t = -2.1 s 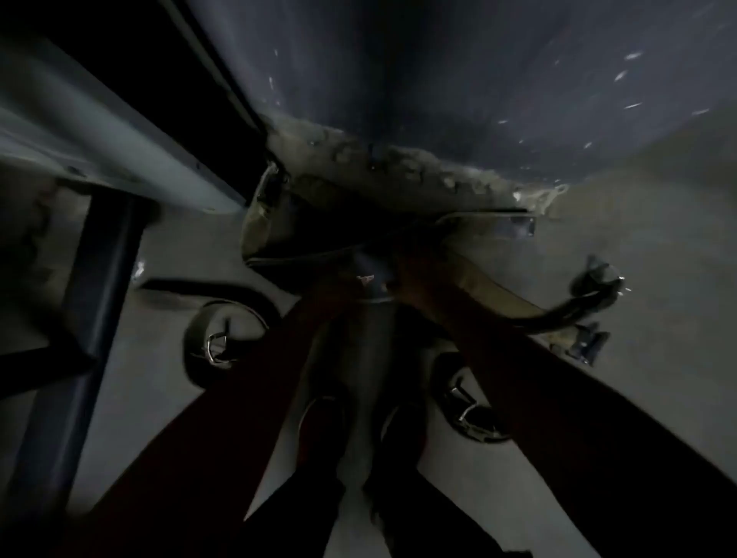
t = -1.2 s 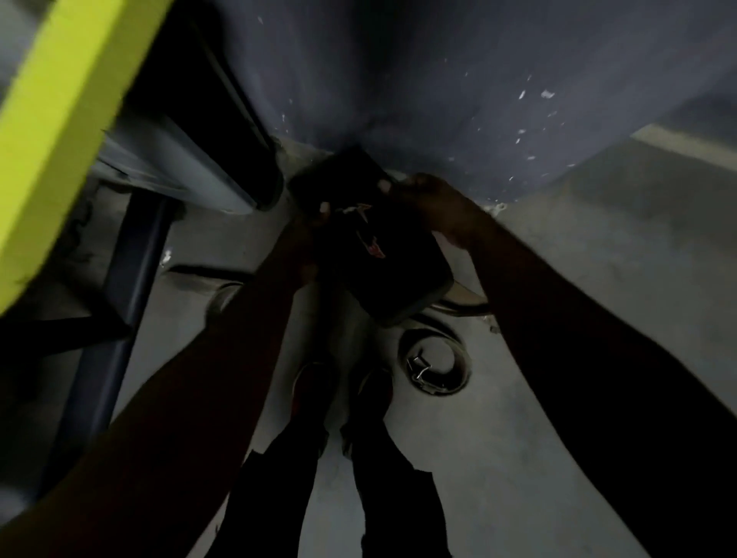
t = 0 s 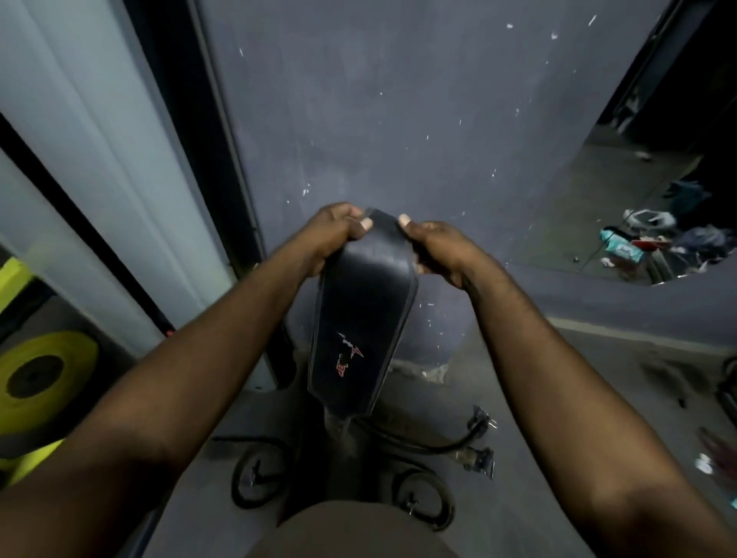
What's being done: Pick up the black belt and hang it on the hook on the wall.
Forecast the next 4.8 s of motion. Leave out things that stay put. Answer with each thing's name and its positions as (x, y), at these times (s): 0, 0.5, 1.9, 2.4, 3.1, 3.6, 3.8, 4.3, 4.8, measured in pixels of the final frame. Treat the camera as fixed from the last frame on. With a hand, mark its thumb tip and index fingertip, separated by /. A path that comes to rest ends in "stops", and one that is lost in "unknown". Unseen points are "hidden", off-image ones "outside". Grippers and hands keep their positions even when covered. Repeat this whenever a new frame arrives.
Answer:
black leather belt with red logo: (355, 339) (364, 331) (427, 197) (435, 181) (433, 167) (438, 177) (441, 181) (435, 192) (422, 185)
left hand: (367, 226)/(365, 226) (375, 175)/(377, 170) outside outside outside outside outside outside outside
right hand: (397, 220)/(399, 243) (393, 214)/(408, 223) (470, 19)/(496, 79) (459, 81)/(471, 79) (443, 176)/(452, 172) (452, 208)/(458, 193) (454, 226)/(456, 214) (443, 251)/(442, 246) (499, 17)/(504, 1)

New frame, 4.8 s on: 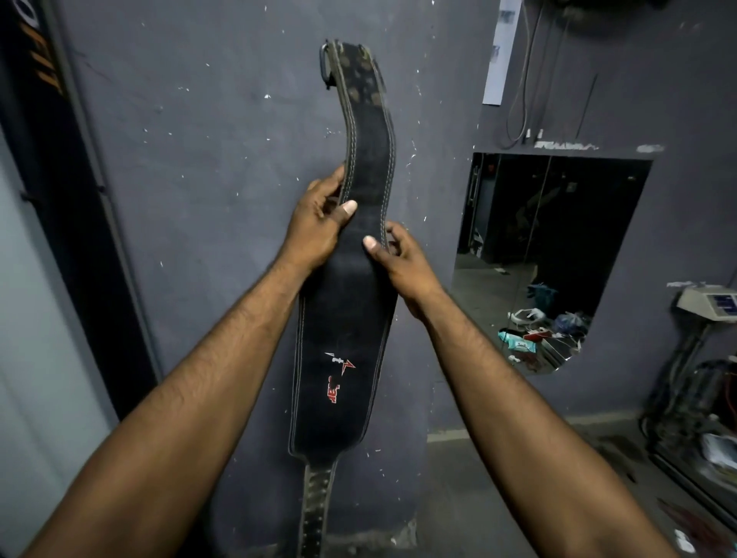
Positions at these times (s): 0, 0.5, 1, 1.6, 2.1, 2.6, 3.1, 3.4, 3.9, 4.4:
black leather belt with red logo: (341, 354) (349, 369) (356, 371) (363, 353) (365, 358) (360, 393) (393, 426) (425, 416) (420, 326) (370, 217)
left hand: (356, 209)/(350, 172) (341, 285)/(339, 265) (347, 300)/(344, 279) (346, 337)/(341, 316) (345, 382)/(346, 360) (366, 220)/(368, 217) (377, 193)/(378, 215) (412, 203)/(404, 189) (412, 148)/(395, 138) outside
right hand: (365, 241)/(366, 230) (375, 227)/(381, 209) (388, 220)/(395, 203) (398, 205)/(406, 187) (400, 206)/(407, 185) (380, 243)/(381, 229) (399, 238)/(397, 229) (425, 209)/(425, 211) (417, 150)/(434, 114) outside

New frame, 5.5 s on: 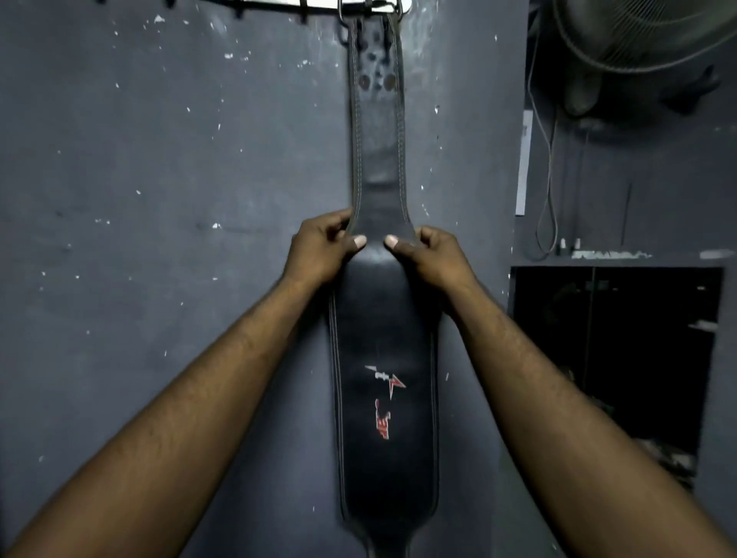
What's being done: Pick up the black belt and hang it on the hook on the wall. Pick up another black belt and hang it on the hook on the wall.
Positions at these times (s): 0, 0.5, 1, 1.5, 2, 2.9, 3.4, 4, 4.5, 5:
black leather belt with red logo: (385, 374) (403, 402) (414, 434) (397, 458) (387, 484) stops
left hand: (363, 245)/(365, 215) (364, 314)/(337, 284) (370, 398)/(337, 356) (366, 473)/(342, 455) outside unknown
right hand: (383, 242)/(392, 249) (390, 297)/(404, 295) (394, 383)/(415, 391) (388, 462)/(413, 447) outside unknown

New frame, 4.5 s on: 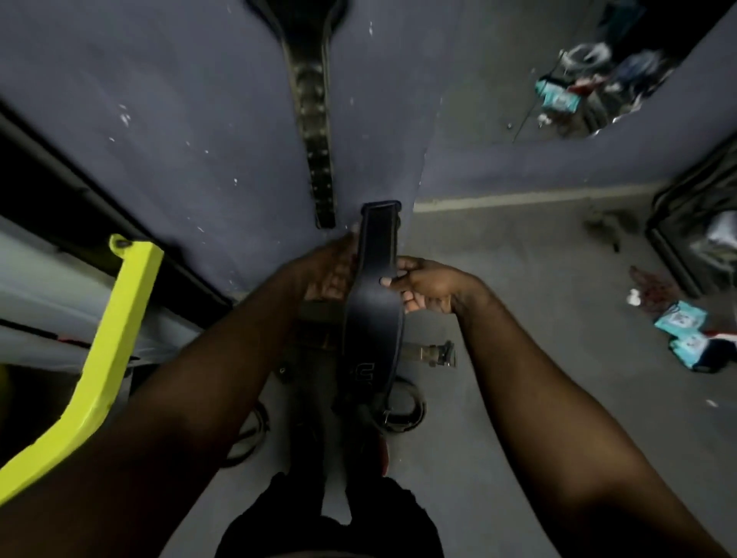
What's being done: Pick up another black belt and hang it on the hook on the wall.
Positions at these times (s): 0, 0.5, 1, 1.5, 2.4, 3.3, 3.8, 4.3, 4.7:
black USI leather belt: (368, 357) (340, 307) (232, 206) (243, 149) (265, 128) (142, 81) (152, 71) (185, 94) (193, 92)
left hand: (361, 232)/(375, 258) (336, 133)/(352, 126) outside unknown
right hand: (382, 286)/(372, 275) (347, 62)/(349, 89) outside outside outside unknown

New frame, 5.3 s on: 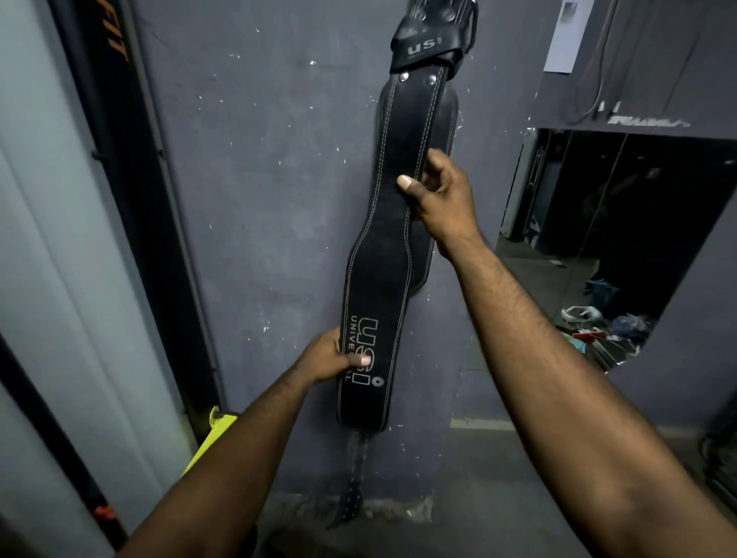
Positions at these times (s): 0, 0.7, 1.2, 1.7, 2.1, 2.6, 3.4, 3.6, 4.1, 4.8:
black USI leather belt: (368, 336) (373, 364) (380, 401) (396, 417) (424, 405) (407, 370) (364, 178) (371, 179) (370, 193) (373, 198)
left hand: (369, 362)/(361, 343) (378, 125)/(380, 165) (390, 179)/(383, 149) (407, 170)/(399, 154) (415, 199)/(396, 156) (404, 165)/(395, 121) outside outside outside (361, 146)/(364, 137)
right hand: (398, 180)/(410, 160) (390, 216)/(390, 196) (431, 142)/(438, 158) (426, 178)/(429, 161) (437, 199)/(436, 155) (418, 164)/(424, 116) outside outside outside (384, 148)/(394, 151)

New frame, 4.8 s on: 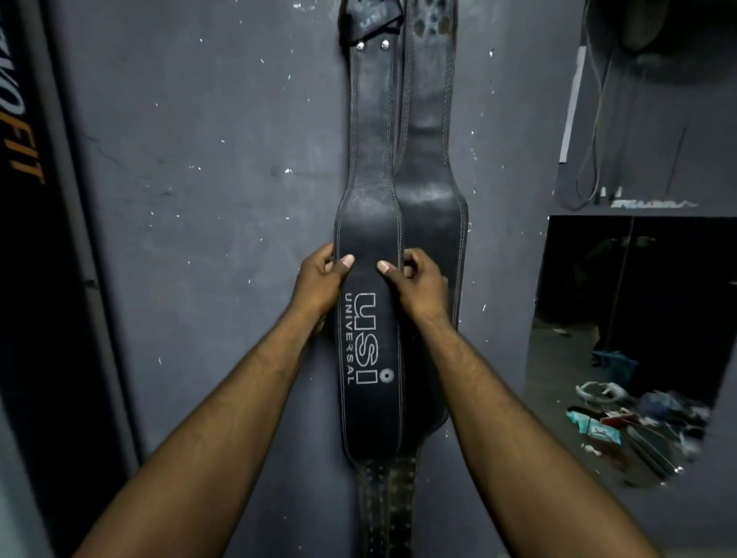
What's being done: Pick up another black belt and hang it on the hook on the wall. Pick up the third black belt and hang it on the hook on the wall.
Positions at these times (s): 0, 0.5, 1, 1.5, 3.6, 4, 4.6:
black USI leather belt: (370, 324) (364, 316) (359, 314) (360, 307) hidden hidden (366, 537)
left hand: (351, 263)/(354, 250) (354, 333)/(350, 305) (352, 371)/(348, 351) (355, 396)/(350, 377) unknown
right hand: (380, 264)/(393, 264) (371, 342)/(378, 325) (371, 366)/(388, 382) (374, 387)/(397, 410) unknown

